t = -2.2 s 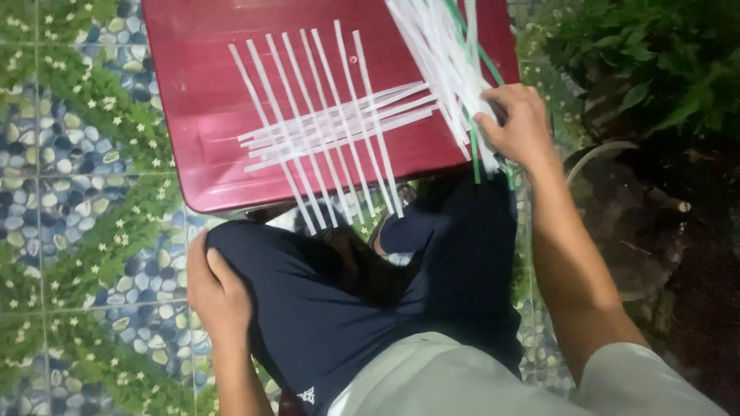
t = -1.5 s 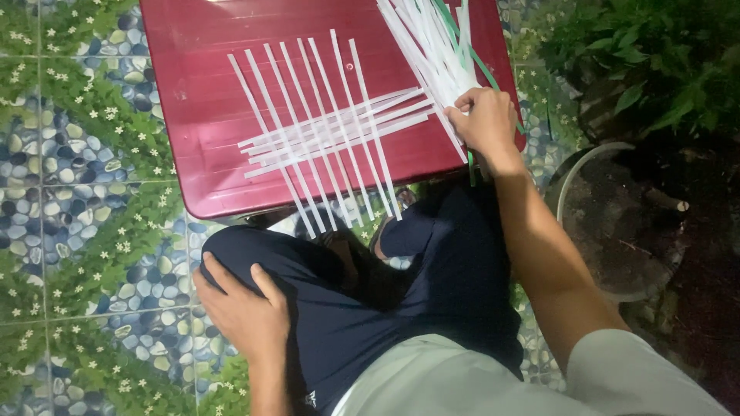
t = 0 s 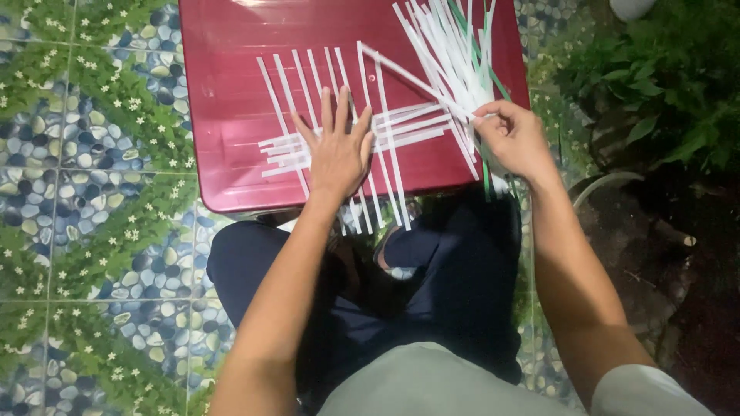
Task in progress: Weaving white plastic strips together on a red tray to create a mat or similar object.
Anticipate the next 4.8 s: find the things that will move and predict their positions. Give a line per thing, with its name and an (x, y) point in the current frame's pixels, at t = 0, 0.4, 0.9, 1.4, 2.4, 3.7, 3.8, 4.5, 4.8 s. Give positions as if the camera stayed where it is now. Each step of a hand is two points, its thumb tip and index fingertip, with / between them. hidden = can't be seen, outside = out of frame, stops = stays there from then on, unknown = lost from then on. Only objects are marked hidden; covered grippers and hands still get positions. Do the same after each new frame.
white plastic strip: (434, 92) (456, 94) (441, 100) (438, 100) (438, 94) (433, 92) (434, 90) (425, 89) (421, 87)
left hand: (373, 132)/(370, 110) (382, 120)/(369, 101) (383, 125)/(367, 95) (382, 125)/(365, 93) (381, 124)/(366, 92) (378, 125)/(365, 91) (379, 125)/(365, 92) (359, 121)/(336, 89) (360, 119)/(335, 92)
right hand: (480, 125)/(477, 116) (496, 115)/(485, 112) (479, 115)/(467, 113) (478, 116)/(462, 111) (467, 108)/(460, 98) (382, 79)/(384, 85) (380, 81)/(381, 87) (379, 83)/(375, 87) (378, 84)/(373, 88)

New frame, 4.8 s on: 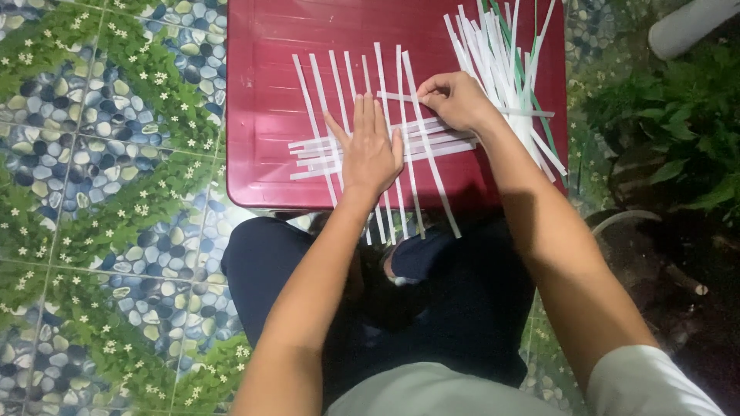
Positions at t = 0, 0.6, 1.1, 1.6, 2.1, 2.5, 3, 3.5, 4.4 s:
right hand: (421, 96)/(416, 99) (423, 110)/(418, 98) (439, 174)/(426, 128) (430, 172)/(424, 94) (431, 166)/(430, 91) (448, 104)/(445, 99) (451, 100)/(447, 101) (447, 89)/(441, 93) (438, 92)/(435, 92)

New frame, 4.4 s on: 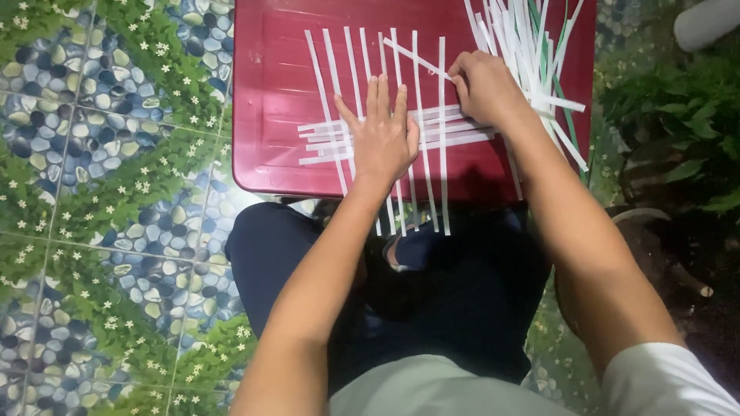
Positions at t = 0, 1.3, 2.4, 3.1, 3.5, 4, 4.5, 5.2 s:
white plastic strip: (480, 83) (490, 79) (465, 90) (463, 91) (462, 89) (461, 88) (453, 84) (450, 94)
left hand: (411, 119)/(404, 83) (398, 111)/(380, 79) (279, 137)/(298, 86) (317, 126)/(303, 79) (363, 136)/(352, 90) (359, 136)/(355, 96) stops
right hand: (458, 76)/(453, 76) (467, 78)/(459, 78) (428, 99)/(410, 85) (399, 120)/(388, 98) (379, 81)/(376, 68) (376, 75)/(380, 76) (364, 76)/(372, 87) (372, 70)/(367, 79)

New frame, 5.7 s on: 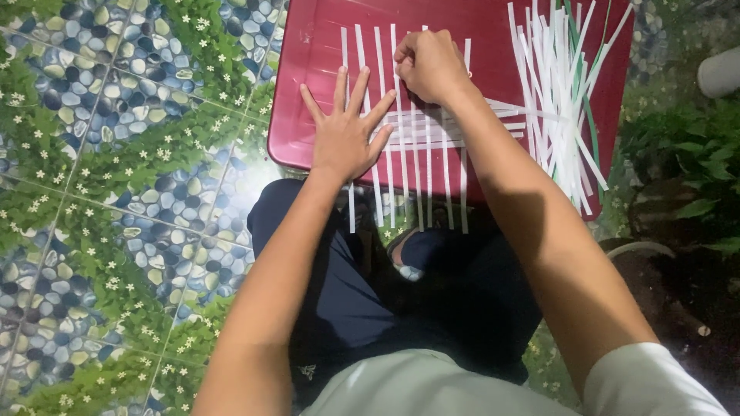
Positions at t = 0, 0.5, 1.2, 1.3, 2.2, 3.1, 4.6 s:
white plastic strip: (486, 101) (488, 98) (483, 91) (484, 91) (479, 92) (467, 92) (462, 90)
left hand: (396, 125)/(396, 89) (395, 126)/(396, 88) (396, 126)/(397, 89) (395, 126)/(397, 88) (395, 125)/(396, 90) (396, 126)/(399, 85) (367, 109)/(358, 71)
right hand: (407, 60)/(399, 63) (412, 71)/(403, 61) (416, 79)/(404, 67) (414, 80)/(405, 66) (414, 84)/(405, 64) (402, 88)/(398, 74) (370, 78)/(348, 9)

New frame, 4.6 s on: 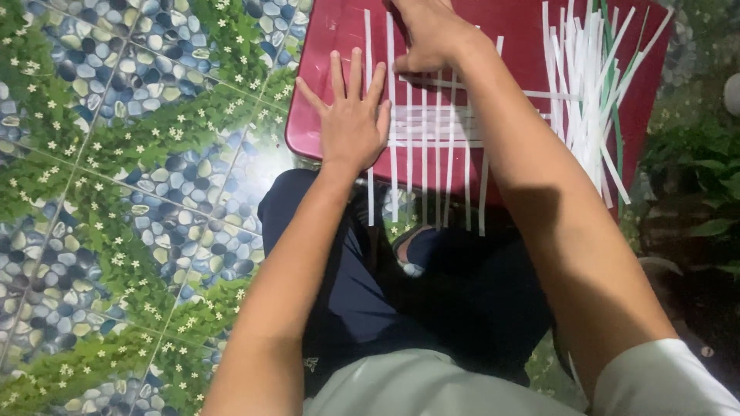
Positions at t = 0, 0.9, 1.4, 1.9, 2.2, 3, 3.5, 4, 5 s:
left hand: (390, 102)/(383, 62) (391, 101)/(392, 62) (394, 105)/(394, 76) (393, 106)/(396, 73) (393, 104)/(395, 73) (393, 104)/(395, 73) (393, 105)/(397, 70) (394, 103)/(392, 67) (392, 102)/(388, 73)
right hand: (395, 70)/outside (396, 77)/(376, 2) (389, 55)/(383, 11) (379, 44)/(388, 29) (388, 66)/(387, 15) (392, 60)/(390, 23) (380, 55)/(402, 47) (392, 49)/(403, 60) (413, 65)/(405, 30)

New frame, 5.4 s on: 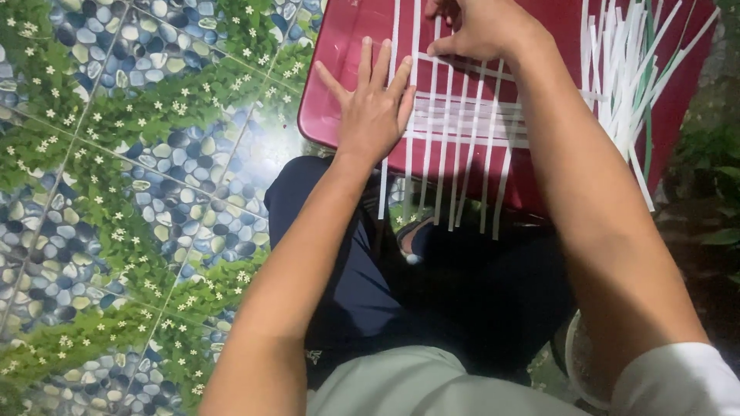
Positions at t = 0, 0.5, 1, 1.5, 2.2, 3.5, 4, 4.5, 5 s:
white plastic strip: (510, 77) (499, 70) (501, 72) (501, 71) (491, 70) (483, 78) (488, 96) (488, 102) (493, 103)
left hand: (413, 91)/(411, 57) (413, 90)/(404, 53) (417, 89)/(395, 35) (422, 91)/(400, 35) (423, 91)/(385, 34) (419, 86)/(399, 33) (400, 86)/(395, 88) (388, 95)/(397, 90) (393, 88)/(395, 88)
right hand: (430, 52)/(431, 18) (427, 53)/(440, 27) (433, 60)/(435, 68) (436, 61)/(434, 67) (425, 67)/(430, 58) (430, 120)/(461, 71) (432, 117)/(459, 90) (437, 114)/(457, 99) (437, 114)/(458, 100)

